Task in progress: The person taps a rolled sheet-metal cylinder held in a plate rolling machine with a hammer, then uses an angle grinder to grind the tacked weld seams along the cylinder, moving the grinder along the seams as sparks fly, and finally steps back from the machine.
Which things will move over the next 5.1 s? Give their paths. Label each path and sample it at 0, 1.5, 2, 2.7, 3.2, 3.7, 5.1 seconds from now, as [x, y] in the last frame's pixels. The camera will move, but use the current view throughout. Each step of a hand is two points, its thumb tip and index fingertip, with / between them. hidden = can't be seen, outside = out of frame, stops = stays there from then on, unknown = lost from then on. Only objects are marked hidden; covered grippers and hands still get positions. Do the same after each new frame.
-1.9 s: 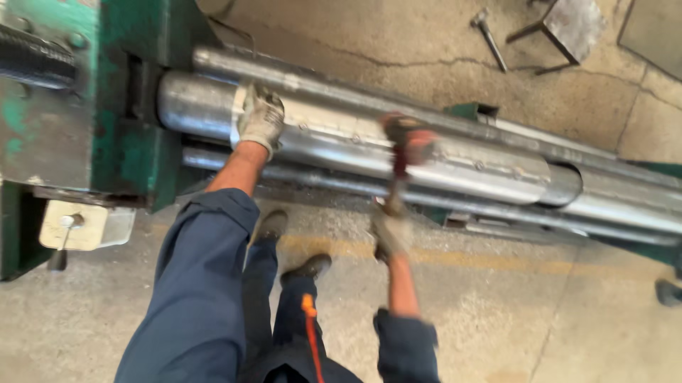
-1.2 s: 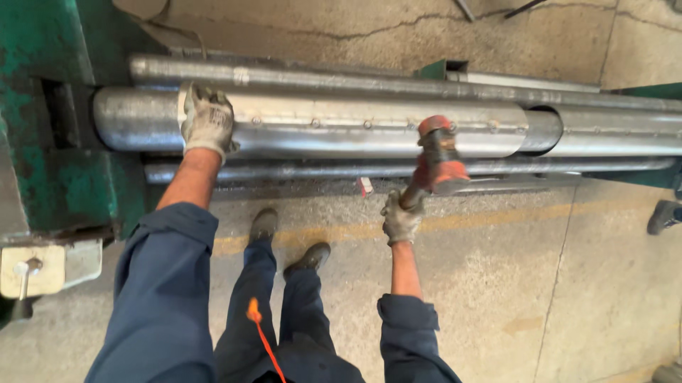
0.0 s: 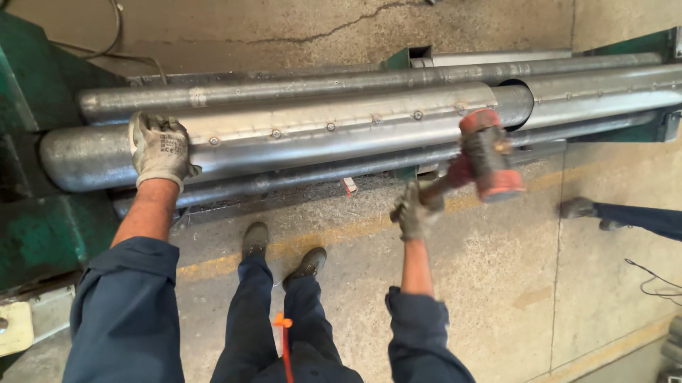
red-headed mallet with wooden handle: [474, 168] [367, 230] [367, 230] hidden hidden hidden hidden
yellow angle grinder: hidden hidden [558, 235] [457, 277] [303, 296] [263, 240] [237, 187]
left hand: [173, 120]/[149, 113] [245, 308]/[223, 271] [251, 310]/[216, 283] [432, 339]/[418, 280] [317, 315]/[324, 277] [259, 250]/[276, 234] [246, 190]/[249, 176]
right hand: [410, 181]/[408, 189] [453, 286]/[480, 282] [567, 285]/[601, 260] [457, 350]/[451, 314] [344, 369]/[348, 299] [315, 315]/[291, 282] [239, 220]/[245, 194]

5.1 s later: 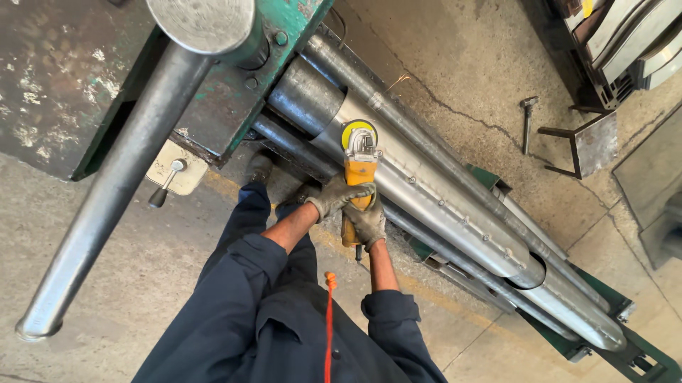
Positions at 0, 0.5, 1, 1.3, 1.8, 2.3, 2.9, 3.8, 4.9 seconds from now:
yellow angle grinder: [359, 181] [356, 176] [357, 171] [357, 168] [361, 170] [349, 177] [353, 175] [379, 197] [378, 199]
left hand: [368, 191]/[371, 180] [366, 187]/[370, 180] [367, 182]/[371, 174] [368, 180]/[372, 172] [368, 180]/[373, 172] [359, 191]/[362, 182] [363, 188]/[368, 181] [387, 209]/[390, 202] [383, 213]/[385, 206]
right hand: [342, 203]/[357, 187] [340, 198]/[355, 184] [339, 192]/[353, 179] [338, 190]/[352, 177] [340, 187]/[352, 177] [331, 198]/[347, 184] [336, 195]/[351, 182] [358, 213]/[373, 202] [354, 216]/[370, 205]

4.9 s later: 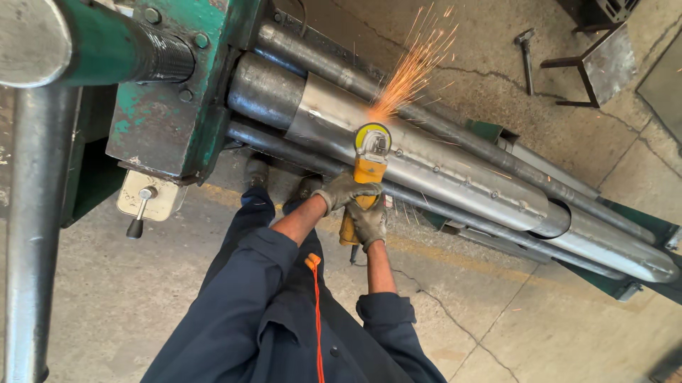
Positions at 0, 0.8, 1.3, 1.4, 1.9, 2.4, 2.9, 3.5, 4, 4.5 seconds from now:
yellow angle grinder: [368, 179] [365, 182] [370, 175] [373, 174] [367, 173] [363, 179] [402, 196] stops
left hand: [375, 192]/[378, 184] [375, 197]/[378, 187] [380, 187]/[383, 178] [382, 186]/[383, 176] [379, 185]/[381, 178] [372, 192]/[375, 180] [412, 208]/[412, 199] stops
right hand: [347, 200]/[362, 186] [347, 204]/[363, 190] [350, 194]/[366, 180] [351, 194]/[368, 180] [349, 194]/[363, 180] [345, 202]/[359, 190] [382, 215]/[396, 202] stops

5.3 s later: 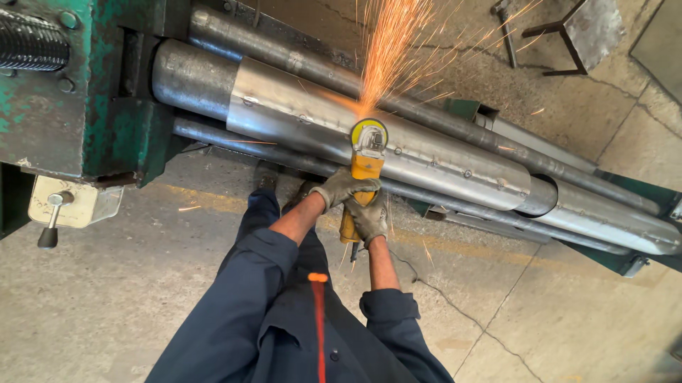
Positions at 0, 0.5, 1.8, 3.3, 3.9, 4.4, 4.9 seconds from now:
yellow angle grinder: [365, 174] [362, 182] [367, 183] [410, 193] [403, 188] stops
left hand: [376, 188]/[379, 180] [373, 196]/[376, 188] [376, 196]/[378, 186] [420, 205]/[420, 198] [416, 203]/[415, 194] stops
right hand: [347, 196]/[361, 183] [344, 204]/[361, 189] [347, 204]/[366, 188] [392, 211]/[403, 199] [386, 211]/[397, 196] stops

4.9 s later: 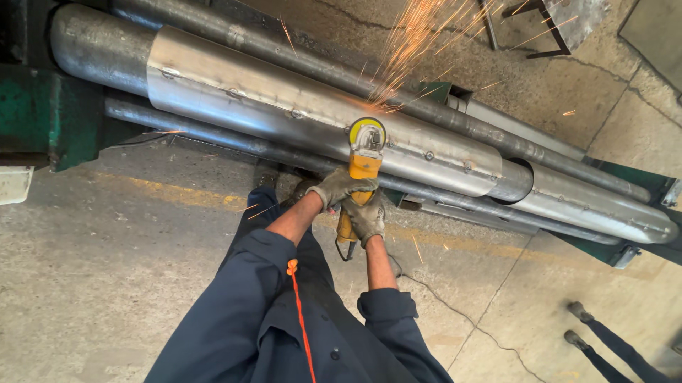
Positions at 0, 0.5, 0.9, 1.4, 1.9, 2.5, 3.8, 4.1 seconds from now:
yellow angle grinder: [362, 174] [357, 179] [357, 180] [356, 173] [374, 182] [401, 182] [394, 185] [390, 183]
left hand: [372, 186]/[374, 179] [368, 193]/[371, 185] [368, 195]/[371, 186] [367, 186]/[369, 179] [386, 193]/[387, 185] [411, 193]/[411, 188] [409, 197]/[408, 188] [406, 196]/[404, 188]
right hand: [341, 196]/[359, 181] [338, 203]/[357, 186] [340, 205]/[360, 188] [341, 199]/[356, 185] [355, 202]/[373, 190] [382, 200]/[397, 187] [373, 206]/[389, 189] [371, 209]/[384, 193]

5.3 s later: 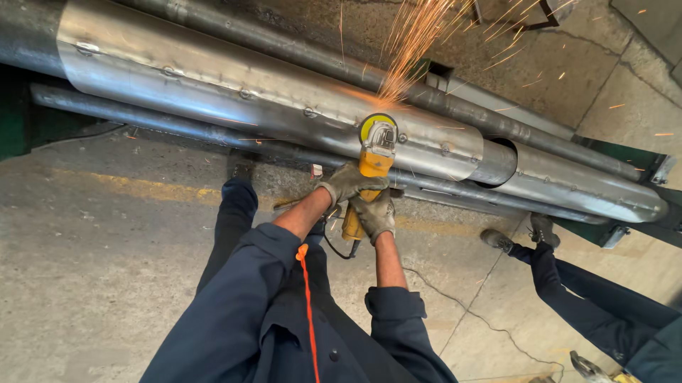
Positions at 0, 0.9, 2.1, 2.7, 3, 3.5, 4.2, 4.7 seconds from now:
yellow angle grinder: [373, 172] [375, 160] [371, 175] [369, 171] [376, 163] [372, 161] [415, 188] [405, 179]
left hand: [382, 185]/[383, 177] [387, 171]/[386, 164] [382, 189]/[381, 177] [381, 184]/[382, 176] [388, 176]/[390, 169] [384, 173]/[385, 166] [425, 203]/[424, 188] [417, 193]/[416, 181]
right hand: [349, 192]/[368, 175] [354, 184]/[375, 166] [348, 197]/[364, 179] [349, 194]/[368, 178] [354, 186]/[376, 170] [351, 185]/[369, 169] [395, 207]/[411, 186] [388, 198]/[410, 171]

